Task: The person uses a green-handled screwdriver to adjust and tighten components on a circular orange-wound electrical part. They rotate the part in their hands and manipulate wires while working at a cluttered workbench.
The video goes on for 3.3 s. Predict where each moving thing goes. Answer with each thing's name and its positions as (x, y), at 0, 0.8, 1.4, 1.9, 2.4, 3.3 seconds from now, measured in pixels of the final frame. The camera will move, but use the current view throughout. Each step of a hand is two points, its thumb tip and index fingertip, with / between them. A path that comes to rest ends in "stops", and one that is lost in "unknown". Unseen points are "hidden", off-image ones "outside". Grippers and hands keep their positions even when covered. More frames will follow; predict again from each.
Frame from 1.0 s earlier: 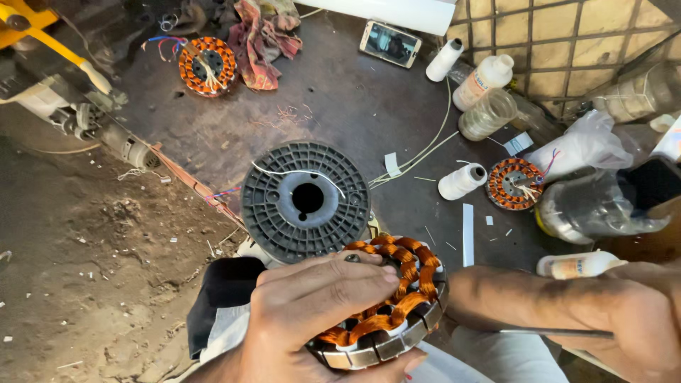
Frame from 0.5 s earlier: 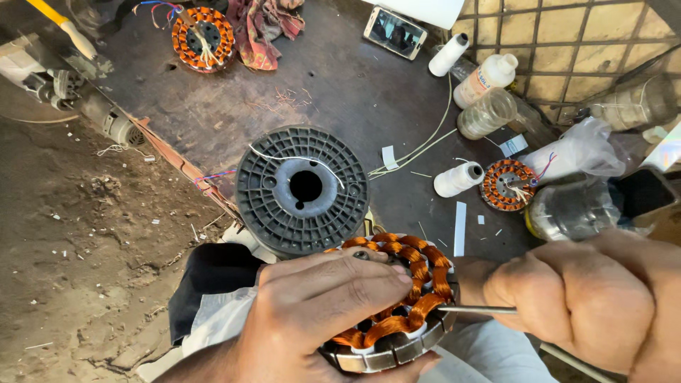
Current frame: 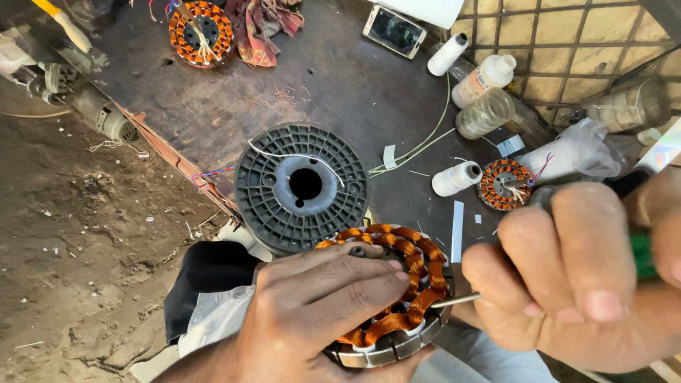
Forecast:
copper-wound fan stator: (377, 295) (381, 279) (382, 274) (393, 277) (372, 275) (353, 241)
green-handled screwdriver: (585, 268) (461, 203) (504, 194) (516, 292) (504, 245) (470, 223)
left hand: (419, 357)/(401, 279) (403, 326)/(401, 275) (404, 320)/(399, 268) (409, 325)/(404, 275) (392, 326)/(384, 272) (373, 264)/(383, 248)
right hand: (680, 275)/(661, 296) (502, 162)/(470, 189) (526, 168)/(513, 180) (570, 290)/(565, 293) (565, 260)/(543, 244) (505, 219)/(471, 226)

